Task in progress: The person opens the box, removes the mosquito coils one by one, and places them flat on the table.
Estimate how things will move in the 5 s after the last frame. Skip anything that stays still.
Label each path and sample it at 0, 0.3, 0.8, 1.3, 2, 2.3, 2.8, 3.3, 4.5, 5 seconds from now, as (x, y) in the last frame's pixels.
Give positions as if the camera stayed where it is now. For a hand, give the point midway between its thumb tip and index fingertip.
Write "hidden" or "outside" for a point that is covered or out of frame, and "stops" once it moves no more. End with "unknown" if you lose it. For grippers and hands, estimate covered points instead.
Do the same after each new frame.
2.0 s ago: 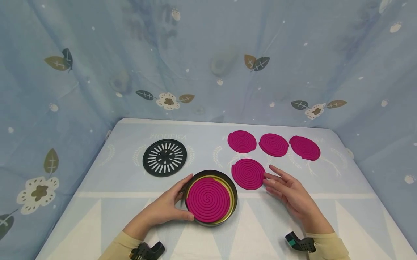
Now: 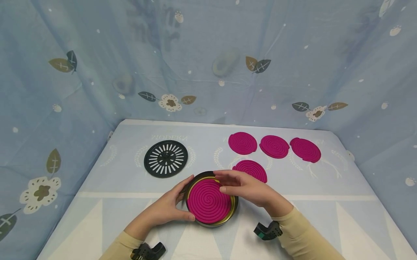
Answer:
magenta spiral mosquito coil: (208, 201) (208, 201) (208, 201) (208, 201) (208, 201) (208, 201) (208, 201) (209, 201) (231, 186) (248, 181)
right hand: (216, 183) (215, 182) (217, 180) (218, 179) (222, 183) (224, 187) (220, 191) (221, 191) (247, 180) (264, 178)

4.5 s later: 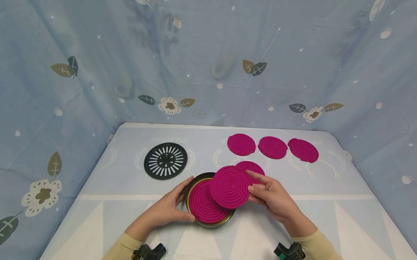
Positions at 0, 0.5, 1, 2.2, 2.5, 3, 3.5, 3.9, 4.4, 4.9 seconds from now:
magenta spiral mosquito coil: (230, 187) (246, 182) (259, 177) (282, 173) (286, 174) stops
right hand: (246, 180) (262, 178) (276, 175) (297, 174) (301, 176) (303, 177) (303, 178) (307, 179) (312, 178) (313, 178)

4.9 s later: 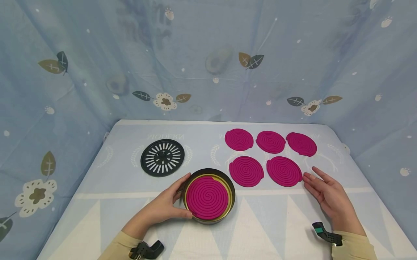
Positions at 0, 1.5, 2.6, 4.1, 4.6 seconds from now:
right hand: (311, 172) (312, 170) (272, 161) (227, 171) (214, 178)

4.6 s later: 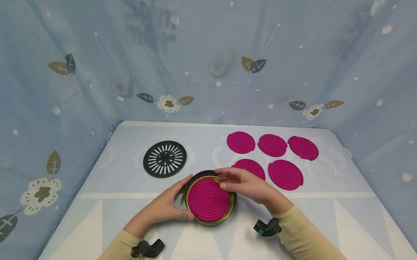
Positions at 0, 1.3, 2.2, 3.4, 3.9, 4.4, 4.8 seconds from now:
magenta spiral mosquito coil: (208, 199) (208, 200) (209, 200) (210, 200) (209, 200) (209, 200) (217, 194)
right hand: (216, 180) (208, 184) (214, 179) (223, 188) (220, 191) (220, 191) (229, 185)

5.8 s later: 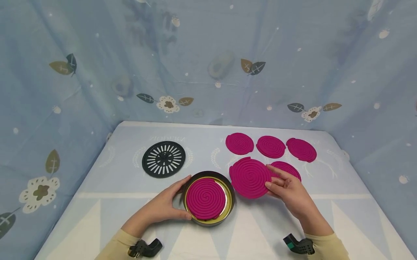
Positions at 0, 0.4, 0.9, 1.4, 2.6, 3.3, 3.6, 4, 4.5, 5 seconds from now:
magenta spiral mosquito coil: (251, 178) (267, 174) (280, 174) (292, 172) (315, 171) (322, 175) (321, 178) stops
right hand: (264, 176) (280, 173) (294, 174) (308, 174) (329, 175) (338, 179) (337, 181) (336, 184) (340, 185) (343, 185)

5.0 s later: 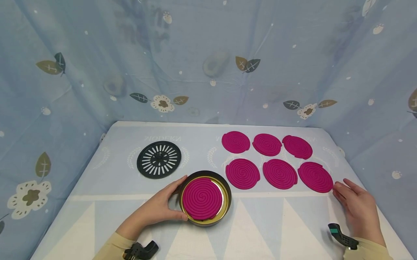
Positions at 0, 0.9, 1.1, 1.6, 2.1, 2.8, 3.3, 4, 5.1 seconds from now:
right hand: (339, 182) (339, 180) (338, 178) (325, 175) (298, 167) (261, 158) (241, 161) (220, 172) (200, 184)

